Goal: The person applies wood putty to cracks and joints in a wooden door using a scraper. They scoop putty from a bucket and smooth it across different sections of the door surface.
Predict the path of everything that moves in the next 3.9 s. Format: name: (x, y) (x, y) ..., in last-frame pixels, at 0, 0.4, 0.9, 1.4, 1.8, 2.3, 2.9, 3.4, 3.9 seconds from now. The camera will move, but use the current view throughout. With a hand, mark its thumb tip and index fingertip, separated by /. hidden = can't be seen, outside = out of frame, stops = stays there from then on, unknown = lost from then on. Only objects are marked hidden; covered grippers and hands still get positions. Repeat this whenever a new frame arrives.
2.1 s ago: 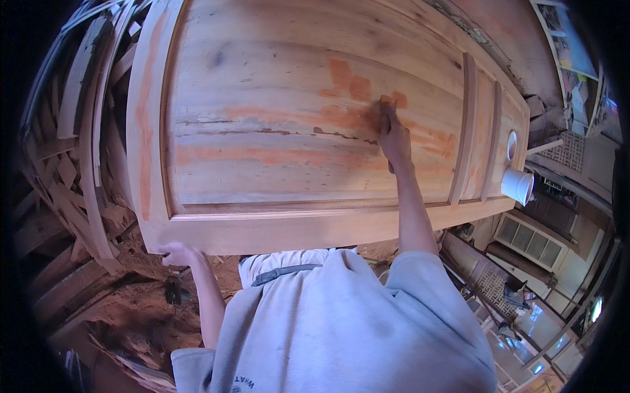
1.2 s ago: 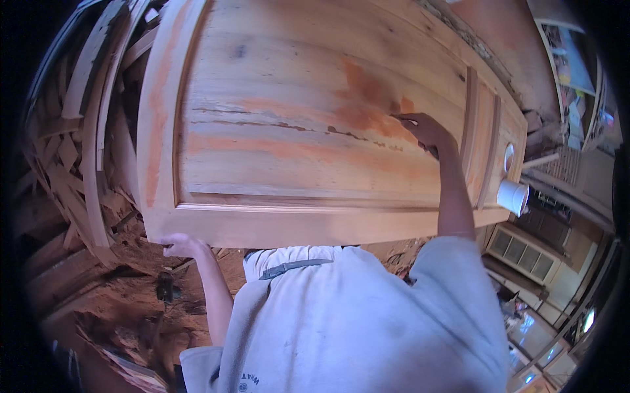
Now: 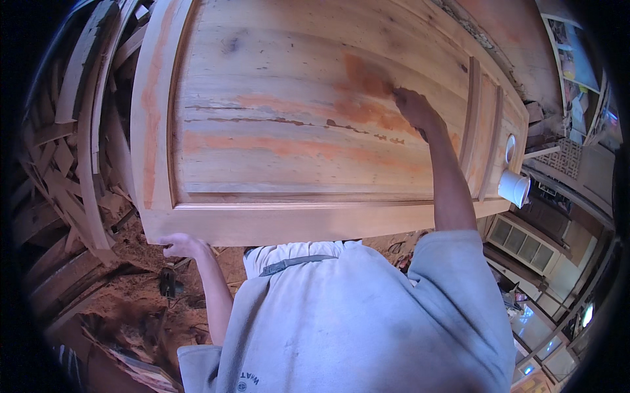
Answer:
metal putty scraper: (402, 100) (404, 88) (409, 110) (397, 103) (406, 84) (417, 93) (418, 107) (401, 204) (396, 242)
left hand: (158, 239)/(167, 243) (159, 235)/(165, 238) (160, 238)/(169, 241) (157, 240)/(168, 245) (157, 238)/(167, 242) (159, 239)/(167, 238) (159, 238)/(169, 243) (155, 229)/(168, 235) (147, 226)/(155, 227)
right hand: (399, 97)/(395, 93) (395, 84)/(391, 78) (401, 106)/(394, 99) (395, 101)/(396, 89) (399, 77)/(397, 80) (409, 89)/(406, 87) (407, 104)/(404, 101) (415, 197)/(395, 187) (407, 237)/(397, 236)

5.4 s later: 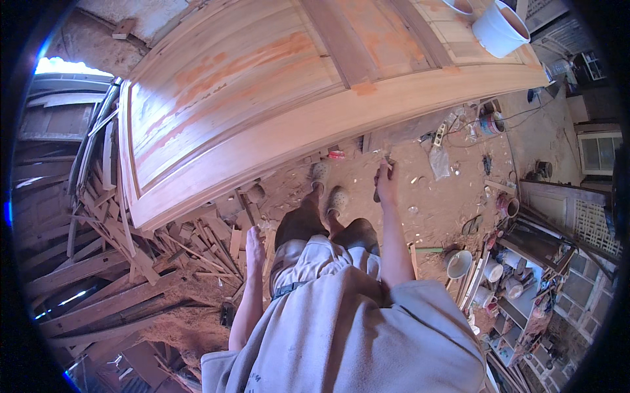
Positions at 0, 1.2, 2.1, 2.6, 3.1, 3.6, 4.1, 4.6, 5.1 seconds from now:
metal putty scraper: (383, 174) (416, 160) (423, 109) (539, 49) (500, 20) (502, 30) (499, 29) (507, 26) (517, 27)
left hand: (253, 230)/(258, 228) (364, 80)/(365, 81) (366, 145)/(361, 142) (426, 81)/(419, 72) (436, 88)/(415, 80) (432, 92)/(415, 88) (430, 93)/(414, 90) (428, 96)/(414, 93) (432, 91)/(418, 87)
right hand: (383, 161)/(381, 163) (412, 159)/(420, 161) (422, 110)/(421, 109) (541, 56)/(537, 45) (506, 26)/(500, 25) (508, 33)/(507, 35) (505, 30)/(504, 33) (515, 27)/(511, 30) (528, 31)/(519, 26)

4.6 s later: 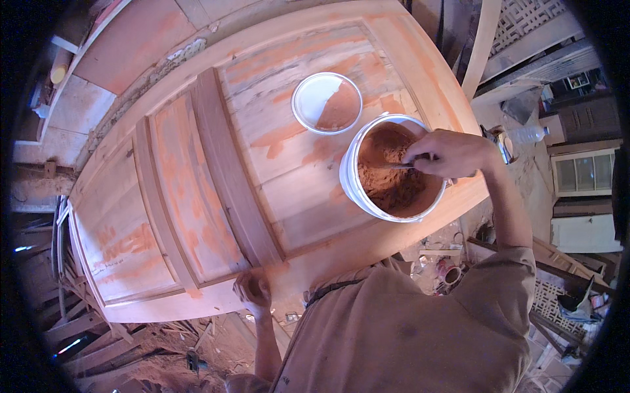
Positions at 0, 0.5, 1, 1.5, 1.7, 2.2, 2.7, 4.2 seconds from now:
metal putty scraper: (406, 165) (427, 167) (441, 164) (450, 167) (450, 157) (450, 187) (448, 182) (318, 315)
left hand: (263, 279)/(249, 276) (265, 276)/(252, 272) (267, 275)/(254, 273) (267, 275)/(256, 273) (266, 276)/(255, 274) (265, 276)/(255, 274) (266, 275)/(256, 274) (300, 341)/(295, 336)
right hand: (421, 169)/(413, 169) (449, 178)/(434, 163) (459, 176)/(447, 157) (452, 178)/(458, 164) (452, 175)/(457, 163) (467, 189)/(443, 186) (446, 198)/(454, 187) (316, 310)/(304, 300)

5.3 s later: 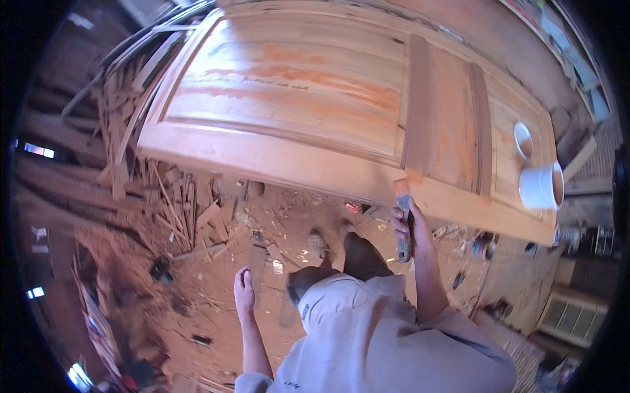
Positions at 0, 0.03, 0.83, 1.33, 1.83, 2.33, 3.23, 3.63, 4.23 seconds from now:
metal putty scraper: (403, 214) (401, 212) (386, 170) (388, 168) (381, 169) (366, 167) (347, 159) (338, 156) (366, 154)
left hand: (248, 271)/(248, 268) (240, 263)/(244, 260) (179, 142)/(178, 157) (177, 143)/(167, 163) (182, 139)/(168, 164) (191, 159)/(170, 153) (184, 138)/(175, 161) stops
right hand: (415, 196)/(400, 201) (413, 196)/(398, 200) (380, 167)/(391, 160) (382, 169)/(391, 158) (376, 168)/(384, 158) (362, 163)/(371, 155) (341, 159)/(353, 149) (332, 155)/(349, 143) (361, 154)/(359, 144)

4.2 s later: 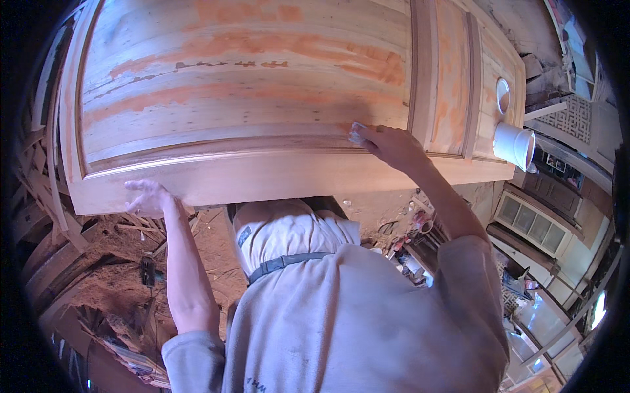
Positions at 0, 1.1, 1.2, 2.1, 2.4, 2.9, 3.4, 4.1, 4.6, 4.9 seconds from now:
metal putty scraper: (369, 140) (351, 173) (340, 158) (316, 148) (307, 148) (290, 146) (269, 145) (327, 135) (338, 150) (265, 152)
left hand: (129, 178)/(130, 203) (98, 216)/(106, 222) (89, 207)/(98, 214) (92, 202)/(99, 217) (92, 199)/(100, 213) stops
right hand: (364, 142)/(357, 126) (347, 150)/(346, 136) (332, 151)/(342, 134) (307, 140)/(319, 127) (296, 142)/(308, 128) (280, 141)/(293, 124) (259, 143)/(272, 127) (321, 140)/(316, 123) (323, 136)/(332, 118) (258, 148)/(269, 128)

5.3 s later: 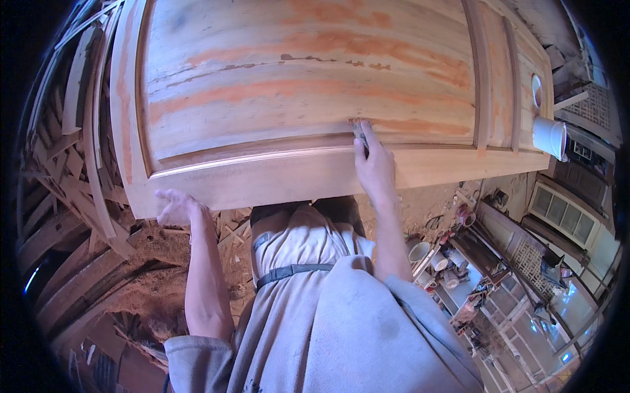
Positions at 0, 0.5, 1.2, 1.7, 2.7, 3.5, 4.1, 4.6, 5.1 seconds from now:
metal putty scraper: (363, 143) (346, 145) (328, 146) (314, 147) (432, 124) (306, 148) (299, 150) (285, 151) (270, 147)
left hand: (158, 190)/(165, 214) (157, 190)/(165, 215) (158, 191)/(164, 216) (159, 189)/(165, 216) (159, 189)/(164, 213) (160, 189)/(167, 212) (165, 186)/(170, 214) (169, 208)/(168, 213) (127, 202)/(147, 203)
right hand: (358, 143)/(364, 124) (339, 146)/(344, 126) (322, 146)/(329, 125) (310, 147)/(317, 127) (421, 126)/(414, 116) (302, 149)/(303, 126) (290, 148)/(295, 129) (278, 149)/(282, 128) (265, 150)/(271, 129)

